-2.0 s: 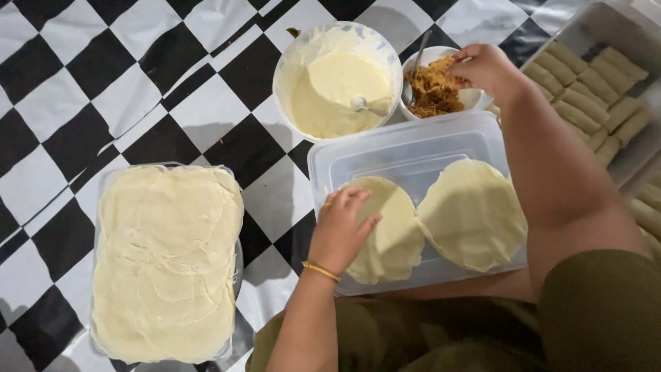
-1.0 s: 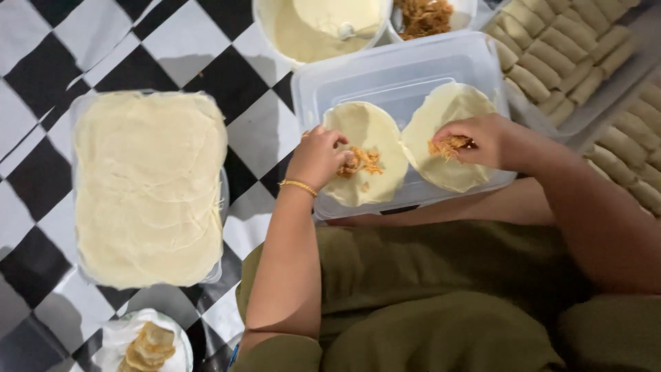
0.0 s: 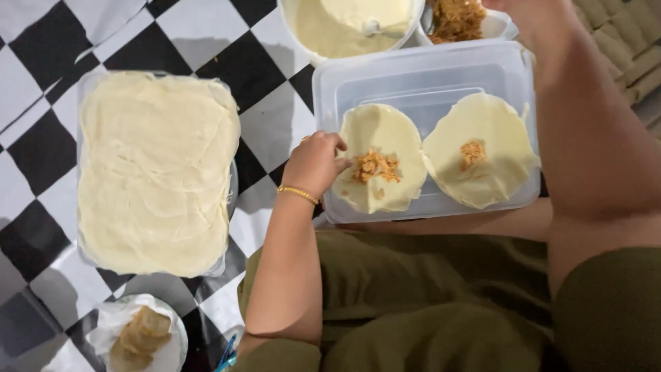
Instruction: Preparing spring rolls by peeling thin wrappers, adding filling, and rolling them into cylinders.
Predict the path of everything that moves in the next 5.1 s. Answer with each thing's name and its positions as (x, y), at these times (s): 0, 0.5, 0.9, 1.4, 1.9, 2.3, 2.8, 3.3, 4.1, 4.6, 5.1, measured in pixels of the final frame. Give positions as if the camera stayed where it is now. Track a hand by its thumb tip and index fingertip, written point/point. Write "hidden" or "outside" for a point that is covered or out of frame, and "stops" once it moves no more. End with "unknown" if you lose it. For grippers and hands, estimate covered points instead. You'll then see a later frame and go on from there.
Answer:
clump of shredded orange filling: (376, 166) (381, 169) (376, 169) (368, 169) (362, 170) (357, 171) (372, 180) stops
left hand: (351, 166)/(341, 154) (369, 177)/(367, 169) (380, 168)/(373, 164) (460, 172)/(452, 147) (402, 158)/(403, 146) (351, 183)/(346, 174) (332, 180)/(330, 184) (335, 173)/(336, 174) (334, 158)/(329, 150) (334, 155)/(326, 153) (343, 162)/(338, 159)
right hand: (481, 12)/(493, 16) (390, 183)/(385, 164) (435, 163)/(427, 148) (484, 162)/(474, 138) (485, 163)/(476, 153) (372, 189)/(368, 166) (407, 107)/(404, 98) (444, 26)/(446, 18) (498, 53)/(490, 49) (493, 163)/(486, 159) (475, 133)/(469, 126)

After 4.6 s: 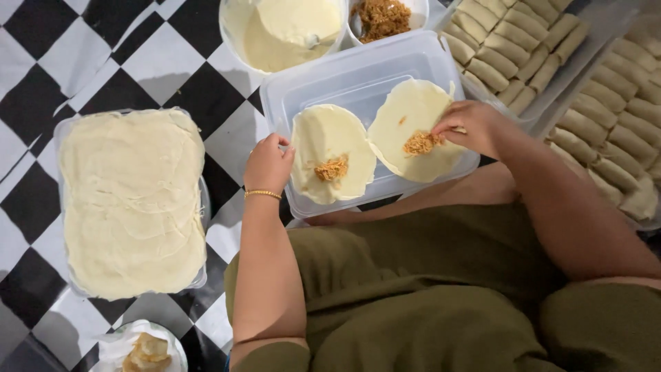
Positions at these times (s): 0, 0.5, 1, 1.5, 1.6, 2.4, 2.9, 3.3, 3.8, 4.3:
metal sauce spoon: (319, 41) (319, 41) (316, 48) (295, 60) (292, 62) (363, 150) (303, 37) (285, 61) (351, 79) (472, 118)
left hand: (293, 151)/(286, 151) (301, 157)/(297, 155) (296, 161)/(291, 155) (296, 158)/(288, 151) (297, 157)/(288, 150) (288, 147)/(279, 142) (293, 150)/(284, 145) (293, 145)/(282, 140) (294, 148)/(284, 147) (280, 148)/(271, 148)
right hand: (442, 137)/(436, 135) (418, 111)/(412, 106) (287, 29)/(284, 27) (279, 51)/(278, 55) (289, 51)/(288, 55) (398, 159)/(386, 152) (323, 30)/(325, 32) (296, 52)/(299, 56) (387, 87)/(382, 83) (509, 130)/(506, 123)

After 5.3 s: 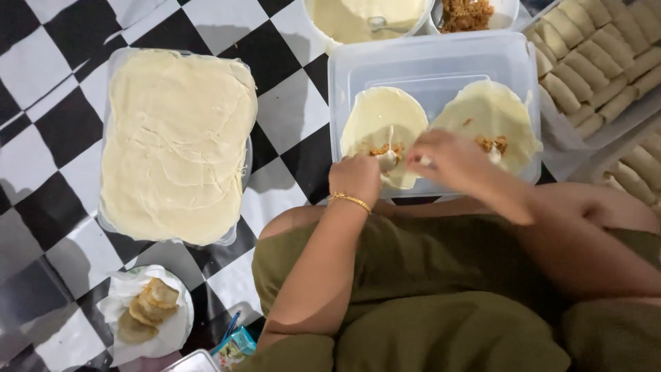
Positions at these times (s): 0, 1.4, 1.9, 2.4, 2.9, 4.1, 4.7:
round pale spring roll wrapper: (385, 134) (388, 129) (397, 126) (390, 125) stops
left hand: (373, 170)/(371, 175) (346, 168)/(344, 169) (381, 167)/(380, 163) (367, 151)/(364, 141) (379, 172)/(377, 151) (385, 178)/(387, 150) (373, 139)/(366, 128)
right hand: (415, 164)/(413, 159) (381, 168)/(376, 157) (434, 161)/(436, 158) (403, 157)/(402, 157) (405, 155)/(397, 134) (408, 132)/(408, 124) (398, 136)/(397, 133)

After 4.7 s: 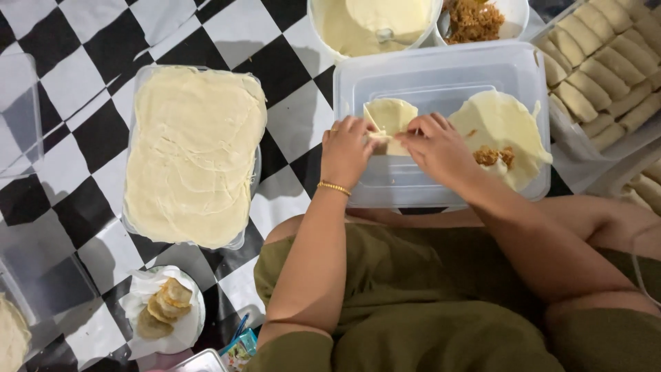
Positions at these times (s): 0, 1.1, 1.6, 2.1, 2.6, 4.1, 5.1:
round pale spring roll wrapper: (390, 130) (391, 107) (397, 91) (385, 105) (409, 120) (531, 48) hidden
round pale spring roll wrapper: (498, 139) (498, 139) (498, 139) (498, 139) (498, 139) (498, 139) (471, 140)
left hand: (378, 145)/(371, 135) (375, 115)/(372, 104) (385, 105)/(384, 85) (368, 99)/(393, 81) (347, 101)/(422, 114) (416, 133)/(412, 121) (454, 186)/(451, 182)
right hand: (402, 142)/(401, 139) (412, 114)/(410, 104) (415, 105)/(408, 79) (388, 110)/(389, 64) (418, 123)/(409, 102) (540, 53)/(537, 46) (493, 186)/(507, 181)

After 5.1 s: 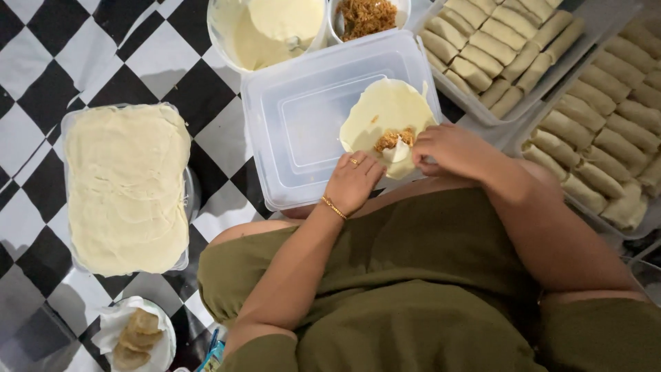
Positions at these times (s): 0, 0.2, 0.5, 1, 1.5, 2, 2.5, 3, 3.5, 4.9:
round pale spring roll wrapper: (389, 127) (386, 119) (386, 118) (386, 114) (382, 118) (397, 112) (390, 117) (385, 115) (386, 118) (383, 107)
left hand: (383, 173)/(380, 170) (377, 155)/(373, 151) (369, 140)/(365, 130) (372, 153)/(368, 146) (365, 157)/(362, 153) (415, 174)/(412, 140) (373, 134)/(370, 120) (393, 168)/(388, 140) (403, 166)/(396, 138) (382, 143)/(373, 126)
right hand: (418, 168)/(429, 160) (414, 137)/(423, 135) (405, 134)/(403, 129) (389, 159)/(384, 142) (416, 143)/(404, 125) (441, 132)/(445, 127) (411, 138)/(410, 132) (401, 141)/(398, 140) (425, 119)/(409, 111) (400, 132)/(399, 121)

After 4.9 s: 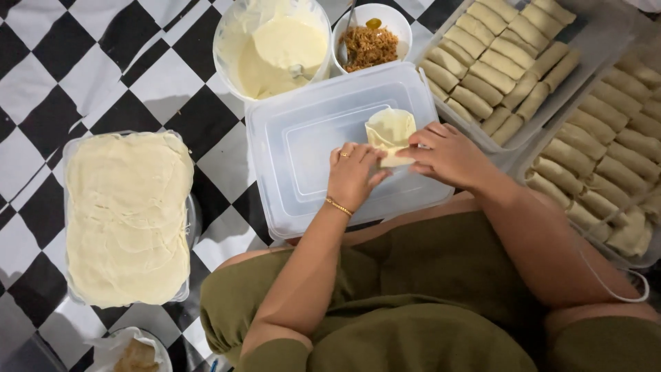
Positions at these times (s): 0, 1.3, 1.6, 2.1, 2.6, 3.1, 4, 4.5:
round pale spring roll wrapper: (391, 139) (393, 113) (390, 132) (370, 151) (418, 100) (450, 53) hidden hidden
left hand: (390, 173)/(380, 157) (377, 131)/(379, 110) (385, 141)/(386, 117) (313, 149)/(366, 128) (373, 192)/(364, 159) (328, 166)/(329, 157) (309, 175)/(306, 152) (147, 183)/(141, 157)
right hand: (408, 164)/(407, 153) (412, 122)/(403, 104) (395, 125)/(393, 101) (371, 183)/(371, 124) (418, 99)/(416, 89) (454, 63)/(457, 48) (316, 71)/(311, 47) (111, 163)/(95, 129)

